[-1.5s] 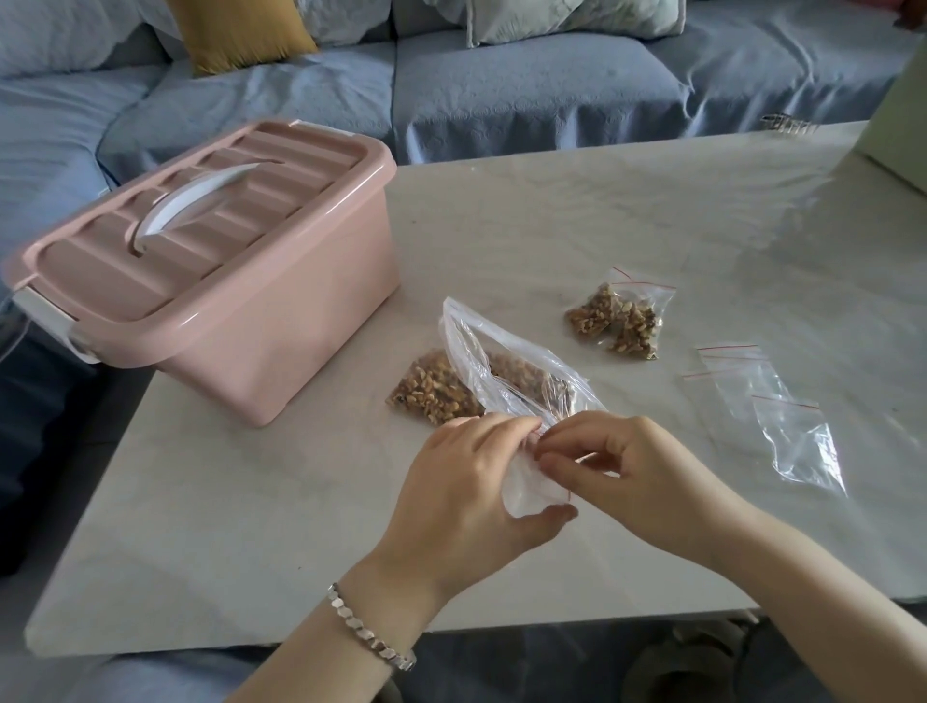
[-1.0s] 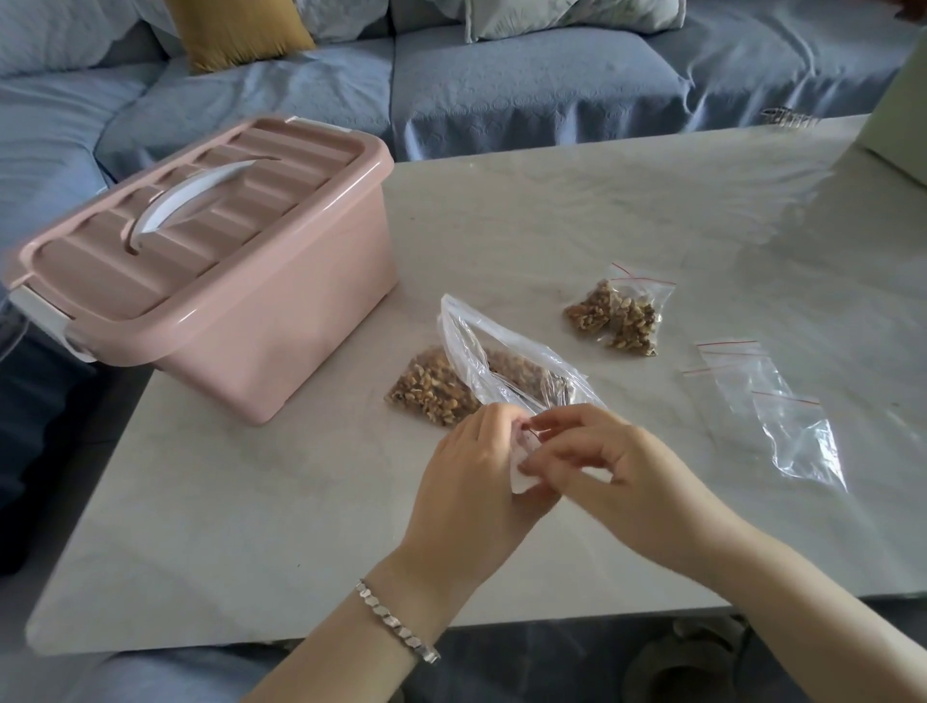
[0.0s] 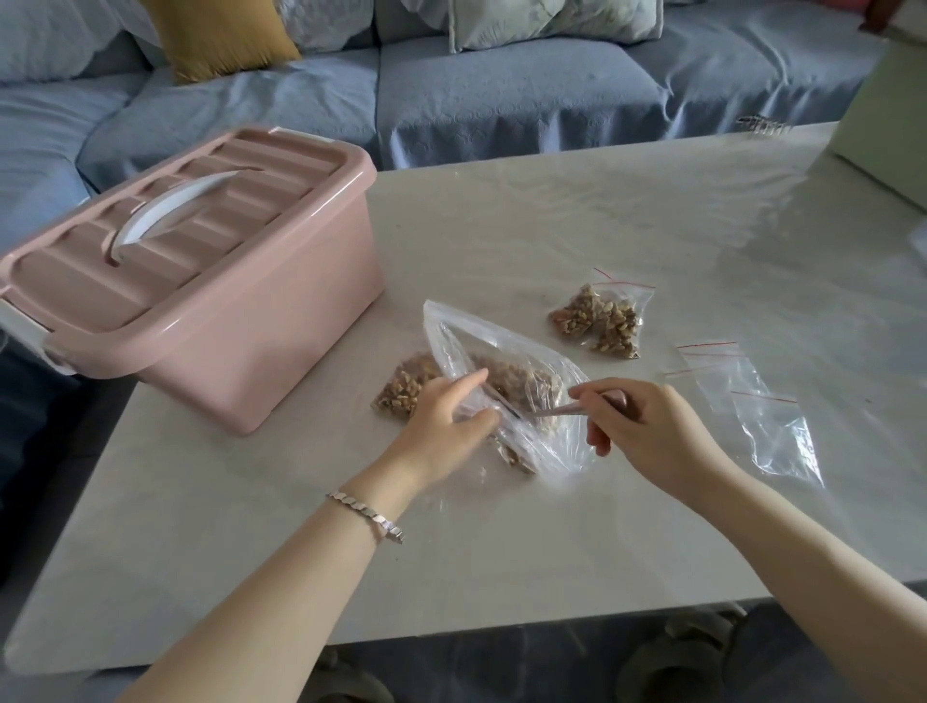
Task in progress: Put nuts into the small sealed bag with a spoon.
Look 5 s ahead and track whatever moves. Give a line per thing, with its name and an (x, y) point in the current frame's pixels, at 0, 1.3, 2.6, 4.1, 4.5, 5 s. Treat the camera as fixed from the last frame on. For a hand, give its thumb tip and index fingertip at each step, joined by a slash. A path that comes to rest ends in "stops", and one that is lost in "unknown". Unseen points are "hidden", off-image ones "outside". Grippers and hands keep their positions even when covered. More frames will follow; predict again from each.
metal spoon: (553, 412) (523, 407) (589, 383) (559, 350) (533, 334) (569, 329)
small zip bag with red seal: (471, 420) (411, 460) (464, 413) (483, 400) (470, 398) (423, 396)
left hand: (496, 405)/(494, 363) (434, 421)/(449, 392) (502, 418)/(460, 342) (522, 416)/(485, 320) (504, 400)/(458, 324) (464, 394)/(409, 321)
right hand: (584, 394)/(565, 404) (560, 422)/(538, 416) (659, 367)/(628, 377) (595, 296)/(575, 339) (566, 269)/(543, 314) (626, 281)/(596, 317)

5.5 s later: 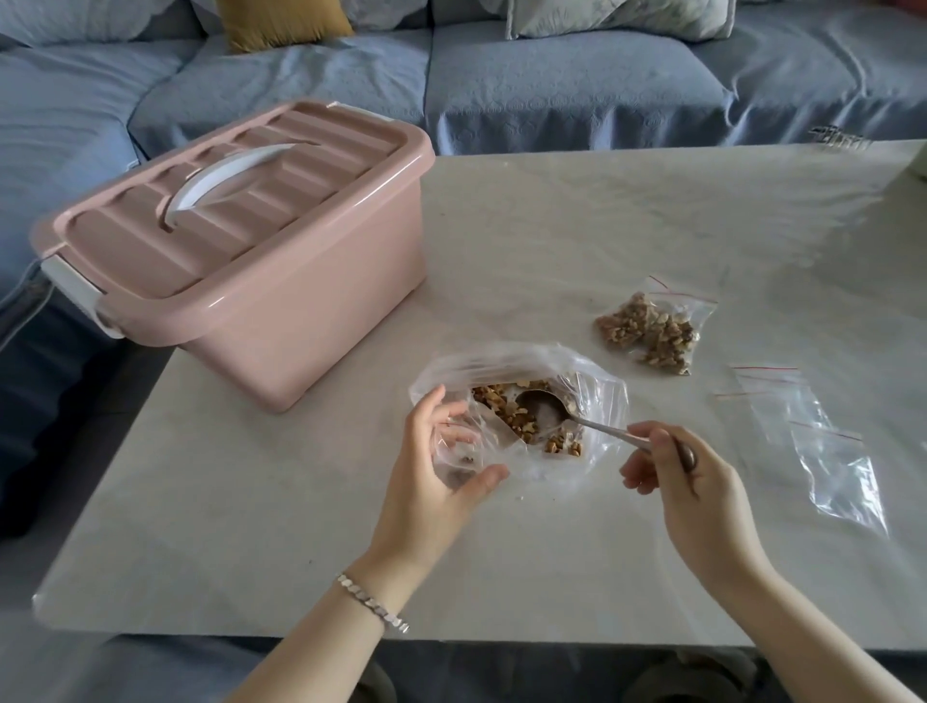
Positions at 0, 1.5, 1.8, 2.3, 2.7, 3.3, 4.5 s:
metal spoon: (601, 426) (608, 395) (568, 385) (533, 393) (588, 399) (567, 430) (603, 393)
small zip bag with red seal: (461, 449) (503, 444) (501, 443) (481, 447) (437, 446) (461, 456) (517, 448)
left hand: (508, 465)/(454, 388) (538, 453)/(495, 381) (535, 452)/(493, 371) (508, 448)/(472, 396) (471, 437)/(447, 416) (493, 451)/(473, 421) (547, 455)/(525, 404)
right hand: (655, 430)/(626, 434) (674, 341)/(647, 375) (601, 314)/(585, 364) (560, 342)/(548, 384) (646, 381)/(616, 394) (620, 417)/(590, 432) (658, 321)/(635, 366)

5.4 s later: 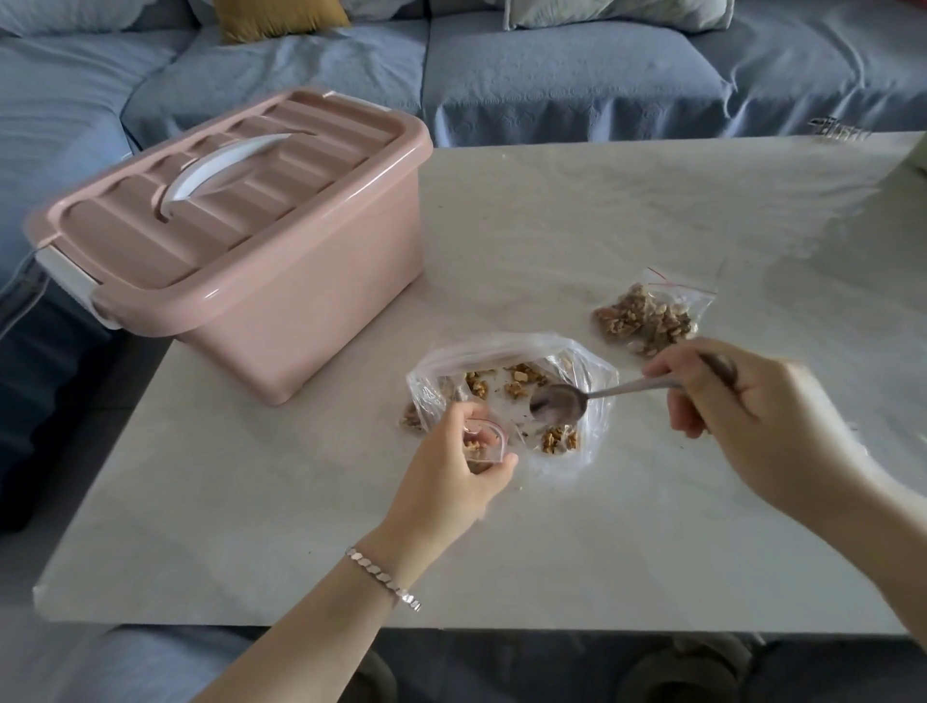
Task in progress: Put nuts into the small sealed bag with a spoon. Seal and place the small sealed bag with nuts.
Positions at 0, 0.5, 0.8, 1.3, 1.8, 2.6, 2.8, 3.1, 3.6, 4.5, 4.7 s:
metal spoon: (620, 388) (609, 432) (548, 438) (609, 417) (601, 393) (587, 440) (603, 442) stops
small zip bag with red seal: (484, 449) (461, 447) (439, 450) (462, 441) (508, 443) (489, 441) (524, 440) (576, 439) (682, 322) (663, 332) (663, 332)
left hand: (515, 451)/(496, 414) (491, 440)/(471, 403) (475, 440)/(459, 410) (494, 441)/(474, 401) (539, 452)/(518, 411) (526, 448)/(500, 395) (571, 450)/(540, 392) (628, 451)/(605, 394) (590, 438)/(592, 421) (563, 455)/(571, 453) (570, 460)/(576, 455)
right hand: (668, 359)/(644, 389) (653, 430)/(634, 440) (603, 424)/(572, 438) (694, 399)/(657, 414) (656, 332)/(631, 374) (629, 448)/(626, 442) (633, 452)/(646, 403) (587, 452)/(592, 449) (709, 304)/(716, 305) (751, 399)/(770, 391) (747, 386)/(741, 386)

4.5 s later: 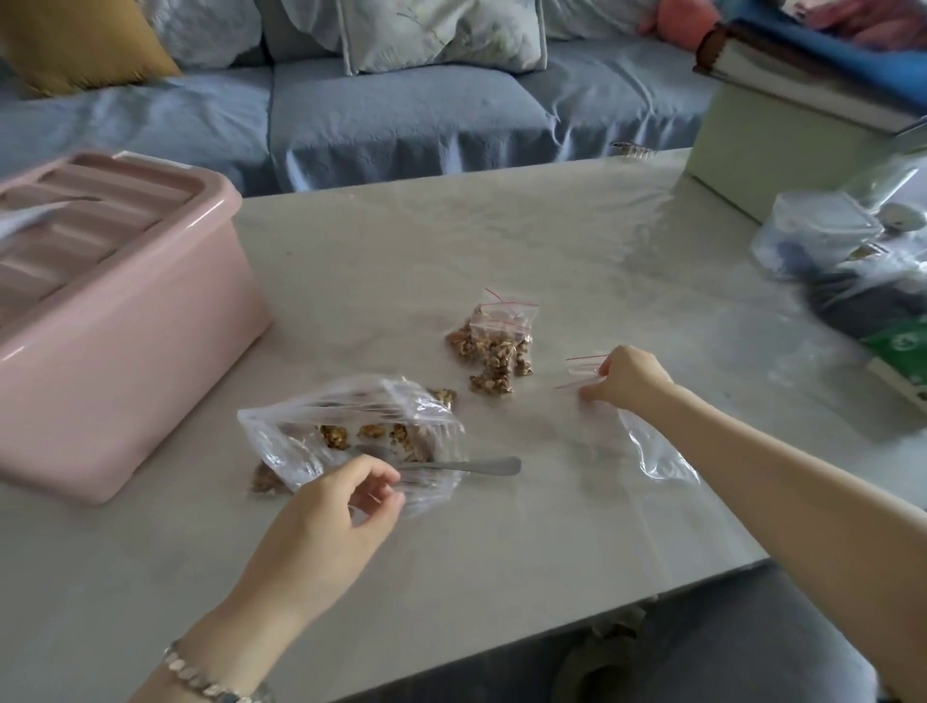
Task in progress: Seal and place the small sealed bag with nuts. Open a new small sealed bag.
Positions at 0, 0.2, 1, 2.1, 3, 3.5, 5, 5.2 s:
small zip bag with red seal: (611, 394) (599, 396) (419, 486) (365, 481) (358, 500) (344, 522) stops
left hand: (401, 491)/(404, 488) (407, 494)/(409, 489) (409, 478)/(408, 487) (408, 483)/(418, 500) (350, 520)/(334, 550) (412, 549)/(377, 447) (401, 522)/(361, 460) (399, 518)/(370, 450)
right hand: (587, 393)/(603, 381) (580, 382)/(576, 383) (437, 505)/(413, 484) (395, 504)/(360, 504) (408, 496)/(411, 516) (389, 512)/(396, 514) (374, 498)/(372, 515) (362, 505)/(361, 521)

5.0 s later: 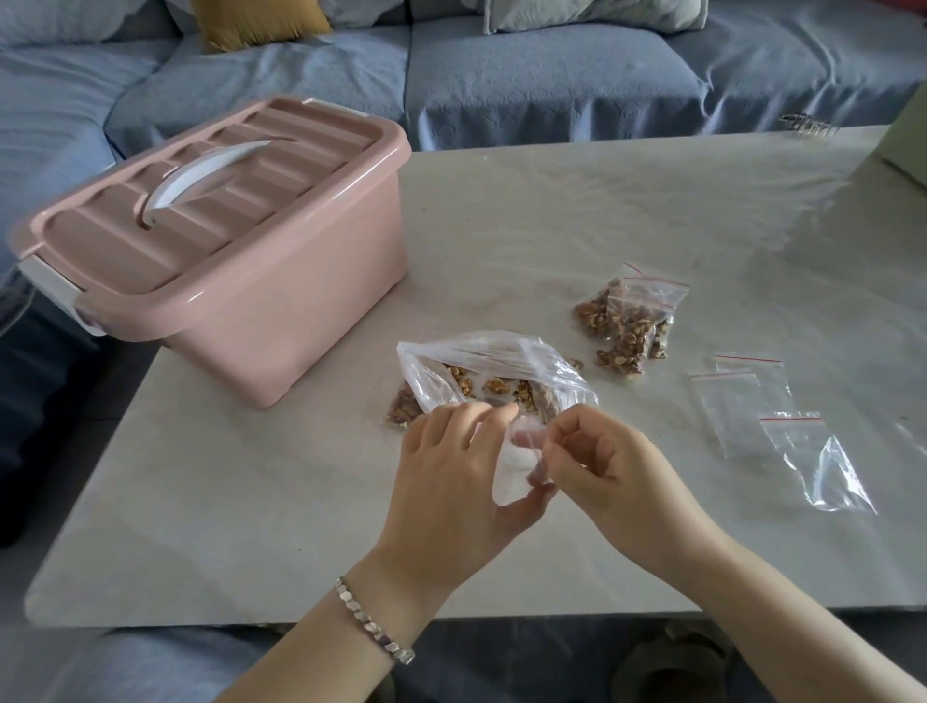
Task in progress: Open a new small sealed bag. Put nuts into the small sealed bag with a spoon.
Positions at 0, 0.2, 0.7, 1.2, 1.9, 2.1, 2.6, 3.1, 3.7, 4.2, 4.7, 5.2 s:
metal spoon: hidden hidden (590, 439) (570, 432) (572, 379) (586, 381) (585, 387) (546, 393) (535, 450) (576, 391) (586, 367) (525, 372)
small zip bag with red seal: (519, 464) (523, 463) (521, 463) (423, 440) (393, 408) (379, 412) (370, 364) (373, 397) (407, 407) (446, 390) (474, 407) (484, 415)
large clear plastic bag of nuts: (490, 381) (490, 381) (490, 381) (490, 381) (495, 398) (492, 398) (482, 375) (464, 402) (480, 404) (464, 406) stops
left hand: (550, 472)/(512, 408) (548, 468)/(521, 400) (559, 483)/(526, 436) (457, 438)/(412, 412) (406, 423)/(383, 404) (396, 418)/(374, 408) (388, 367)/(364, 352) (398, 391)/(366, 381) (425, 415)/(401, 402) (473, 400)/(455, 357) (501, 412)/(478, 390) (519, 422)/(485, 387)
right hand: (533, 444)/(535, 458) (524, 448)/(524, 462) (502, 473)/(482, 429) (594, 450)/(604, 445) (626, 363)/(634, 405) (633, 366)/(639, 406) (629, 374)/(630, 408) (591, 399)/(584, 419) (568, 449)/(552, 475) (634, 387)/(622, 399) (639, 329)/(633, 348) (545, 327)/(564, 373)

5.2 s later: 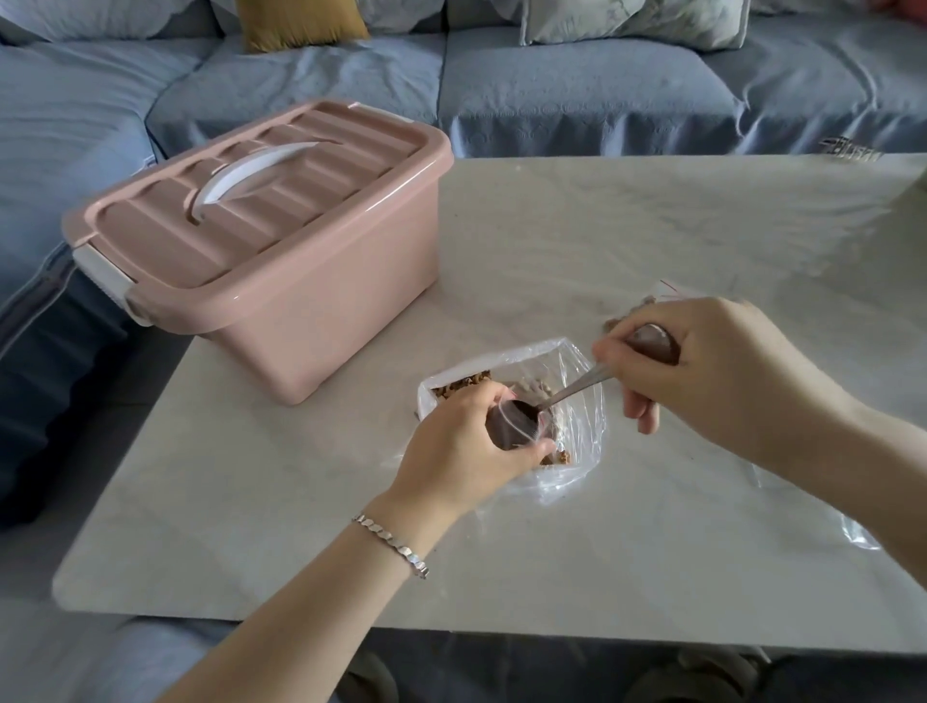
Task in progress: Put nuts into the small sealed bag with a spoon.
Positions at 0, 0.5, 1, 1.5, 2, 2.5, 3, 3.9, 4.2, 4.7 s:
metal spoon: (572, 388) (608, 429) (583, 476) (584, 451) (631, 369) (571, 383) (566, 419) (597, 416) (641, 381) (593, 380)
small zip bag with red seal: (519, 428) (447, 467) (494, 475) (423, 467) (501, 429) (483, 444) (436, 449) (436, 409) (499, 420) (512, 444)
left hand: (555, 437)/(521, 400) (489, 458)/(444, 447) (537, 479)/(505, 454) (467, 468)/(426, 443) (538, 439)/(498, 411) (526, 449)/(488, 424) (478, 452)/(437, 429) (490, 406)/(445, 393) (540, 417)/(496, 403) (548, 443)/(506, 419)
right hand: (597, 345)/(615, 393) (665, 419)/(640, 430) (635, 481)/(607, 488) (648, 445)/(618, 455) (730, 314)/(694, 346) (598, 324)/(598, 376) (615, 414)/(591, 417) (672, 392)/(641, 412) (734, 344)/(700, 371) (644, 296)/(627, 357)

